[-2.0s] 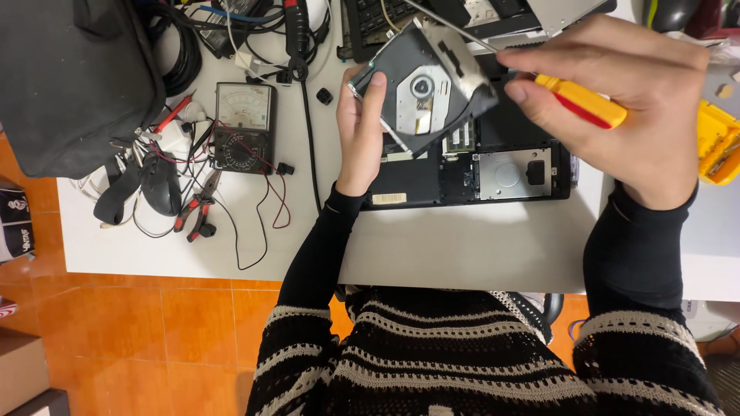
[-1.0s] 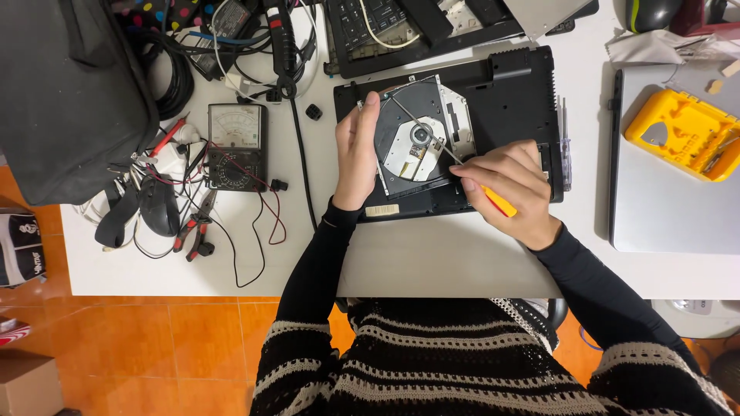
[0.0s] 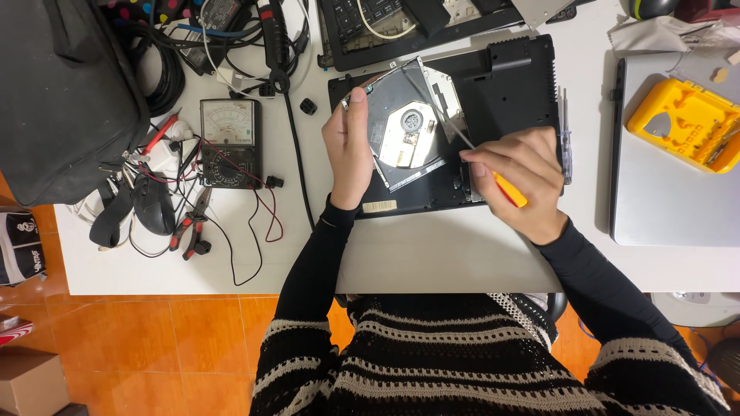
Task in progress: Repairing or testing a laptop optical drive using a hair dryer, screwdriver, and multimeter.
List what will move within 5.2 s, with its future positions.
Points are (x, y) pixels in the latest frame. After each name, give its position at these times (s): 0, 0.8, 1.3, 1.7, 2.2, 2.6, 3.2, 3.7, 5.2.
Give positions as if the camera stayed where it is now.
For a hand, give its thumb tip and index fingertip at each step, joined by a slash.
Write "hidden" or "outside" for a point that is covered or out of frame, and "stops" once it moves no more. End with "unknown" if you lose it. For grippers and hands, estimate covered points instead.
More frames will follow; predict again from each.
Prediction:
slim laptop optical drive: (410, 122) (392, 108) (392, 107) (391, 103) (367, 92) (374, 101) (349, 90) (343, 88) (362, 84)
yellow and red screwdriver: (486, 164) (494, 160) (483, 165) (489, 163) (494, 161) (490, 160) (480, 176) (490, 173) (522, 157)
left hand: (357, 95)/(381, 85) (333, 97)/(352, 75) (329, 102)/(346, 75) (333, 102)/(344, 79) (303, 102)/(319, 81) (313, 107)/(324, 80) (287, 114)/(293, 83) (282, 111)/(291, 82) (305, 106)/(310, 75)
right hand: (473, 161)/(467, 157) (483, 154)/(479, 149) (469, 165)/(465, 161) (474, 158)/(470, 152) (485, 159)/(476, 151) (482, 158)/(472, 152) (479, 177)/(463, 172) (478, 171)/(468, 170) (497, 152)/(497, 138)

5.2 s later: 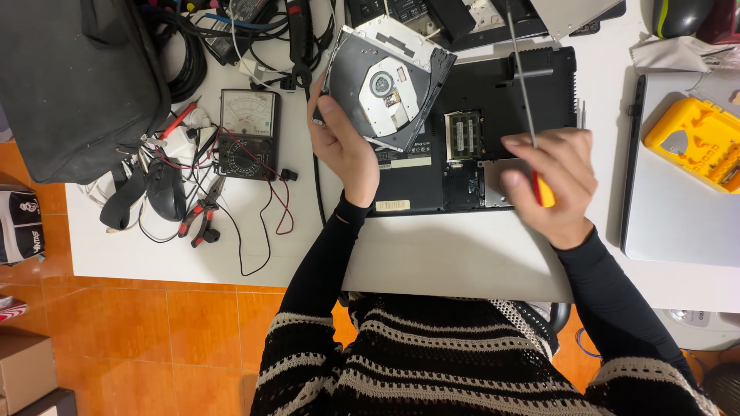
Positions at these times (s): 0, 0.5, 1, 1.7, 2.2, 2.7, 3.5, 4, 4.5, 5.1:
slim laptop optical drive: (383, 84) (384, 74) (388, 72) (407, 77) (398, 75) (402, 74) (395, 67) (397, 68) stops
yellow and red screwdriver: (536, 164) (479, 160) (481, 169) (485, 163) (487, 168) (506, 152) (537, 136) stops
left hand: (326, 102)/(333, 73) (374, 89)/(336, 67) (379, 89)/(365, 69) (383, 102)/(384, 89) (375, 100)/(379, 91) (381, 98)/(381, 83) (388, 98)/(380, 71) (390, 98)/(376, 65) (394, 102)/(380, 66) (396, 105)/(373, 61)
right hand: (512, 157)/(513, 143) (477, 170)/(479, 140) (477, 172)/(468, 157) (477, 166)/(471, 140) (477, 171)/(469, 150) (493, 160)/(485, 139) (519, 139)/(517, 121) stops

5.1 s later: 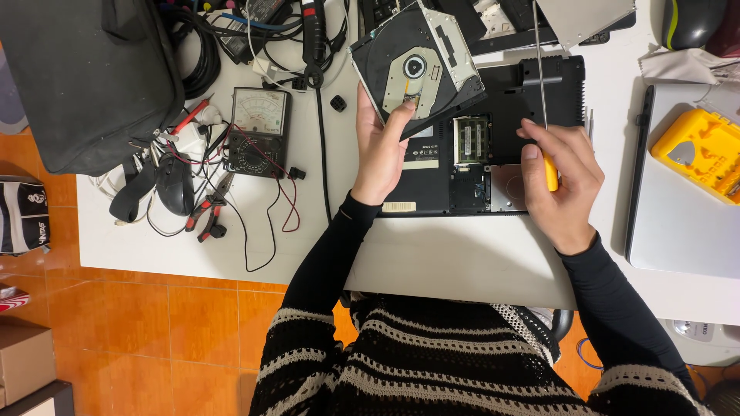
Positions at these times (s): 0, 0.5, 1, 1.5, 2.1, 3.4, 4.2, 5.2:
slim laptop optical drive: (415, 68) (418, 64) (416, 69) (421, 76) (430, 76) (425, 78) (485, 144) (468, 151)
yellow and red screwdriver: (547, 144) (560, 139) (555, 169) (512, 200) (496, 206) (525, 191) (583, 135) (567, 141)
left hand: (408, 107)/(386, 63) (412, 110)/(387, 59) (420, 116)/(390, 72) (425, 126)/(401, 98) (428, 126)/(397, 90) (426, 126)/(385, 71) (413, 146)/(453, 107) (432, 110)/(414, 151)
right hand: (530, 146)/(527, 129) (527, 152)/(546, 124) (528, 172)/(552, 138) (500, 210)/(499, 196) (480, 210)/(482, 196) (496, 200)/(504, 193) (534, 144)/(564, 139) (525, 162)/(516, 135)

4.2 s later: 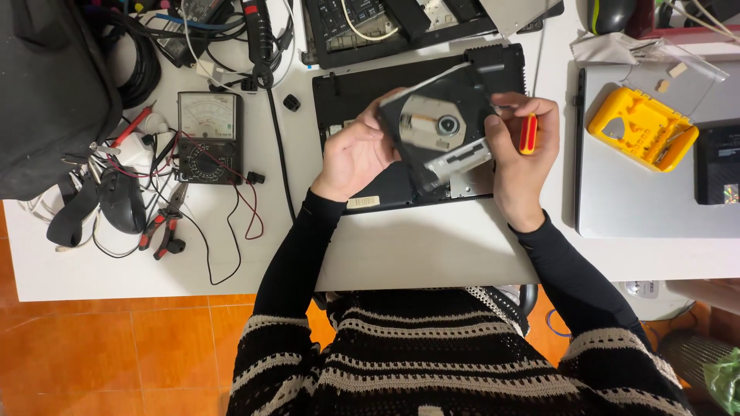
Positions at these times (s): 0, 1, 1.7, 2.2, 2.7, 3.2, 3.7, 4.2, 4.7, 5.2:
slim laptop optical drive: (442, 125) (427, 133) (436, 147) (435, 141) (433, 141) (433, 149) (434, 136) (421, 115) (399, 105) (411, 114)
yellow and red screwdriver: (532, 110) (518, 117) (495, 118) (488, 123) (483, 125) (488, 124) (494, 126) (519, 108) (467, 133) (457, 135)
left hand: (370, 132)/(408, 90) (387, 94)/(373, 137) (403, 107)/(392, 146) (394, 102)/(406, 136) (391, 99)/(406, 134) (395, 102)/(411, 136) (382, 89)/(417, 94) (395, 104)/(391, 74) (356, 84)/(370, 75) (360, 85)/(382, 81)
right hand: (488, 123)/(515, 115) (481, 141)/(471, 114) (458, 150)/(449, 120) (454, 154)/(445, 127) (451, 159)/(442, 134) (452, 159)/(446, 130) (469, 134)/(467, 120) (500, 107)/(533, 64) (460, 137)/(458, 115) (454, 142)/(450, 130)

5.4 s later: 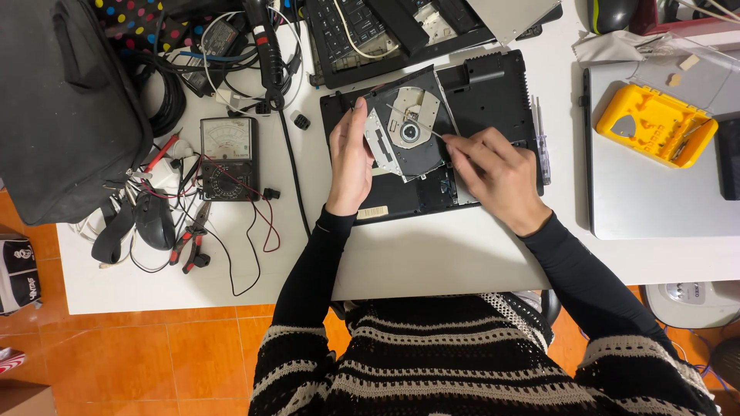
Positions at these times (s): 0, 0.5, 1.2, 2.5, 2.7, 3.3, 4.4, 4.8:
slim laptop optical drive: (409, 127) (402, 121) (394, 125) (414, 165) stops
yellow and red screwdriver: (457, 144) (477, 136) (512, 92) (520, 104) stops
black multimeter probe: (191, 173) (191, 173) (191, 173) (191, 173) (191, 173) (191, 173) (192, 182) (153, 176)
left hand: (358, 105)/(381, 98) (350, 101)/(372, 101) (352, 100)/(358, 94) (359, 152)/(374, 133) (369, 150)/(363, 122) (374, 140)/(365, 128) (195, 191)/(184, 183) (156, 183)/(146, 181)
right hand: (452, 149)/(448, 139) (468, 134)/(466, 125) (506, 96)/(509, 76) (449, 152)/(448, 117) (449, 145)/(449, 112) (443, 150)/(449, 125) stops

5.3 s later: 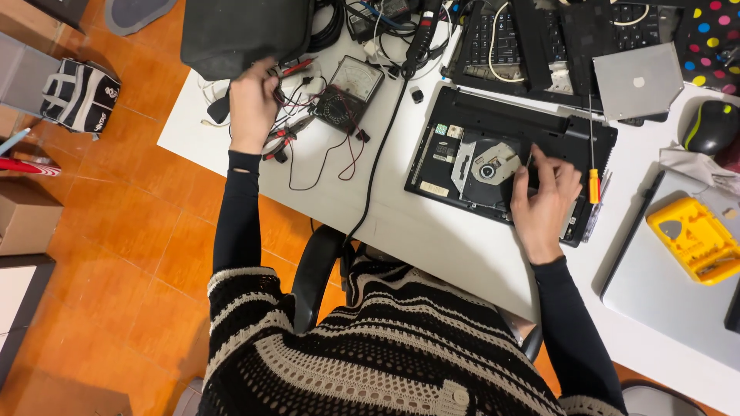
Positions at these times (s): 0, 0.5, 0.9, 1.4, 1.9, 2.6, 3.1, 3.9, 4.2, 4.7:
red multimeter probe: (295, 67) (295, 67) (295, 67) (290, 72) (400, 123) (527, 169) (524, 202) (497, 149) (497, 150) (497, 155)
black multimeter probe: (273, 79) (455, 189) (519, 197) (520, 202) (556, 201) (546, 195) (543, 187) (584, 188) (562, 188) (553, 187)
left hand: (276, 81)/(277, 68) (447, 200)/(448, 184) (283, 73)/(279, 71) (279, 81)/(271, 83) (384, 138)/(371, 136) (509, 181)/(505, 169) (492, 192)/(524, 198) (496, 155)/(490, 142) (498, 153)/(490, 145) (501, 163)/(494, 149)
right hand: (520, 171)/(533, 150) (446, 189)/(451, 169) (512, 184)/(510, 175) (508, 187)/(507, 178) (548, 187)/(554, 174) (525, 186)/(540, 176) (526, 193)/(536, 178) (567, 179)/(559, 171) (559, 178)/(542, 183) (543, 179)/(532, 184)

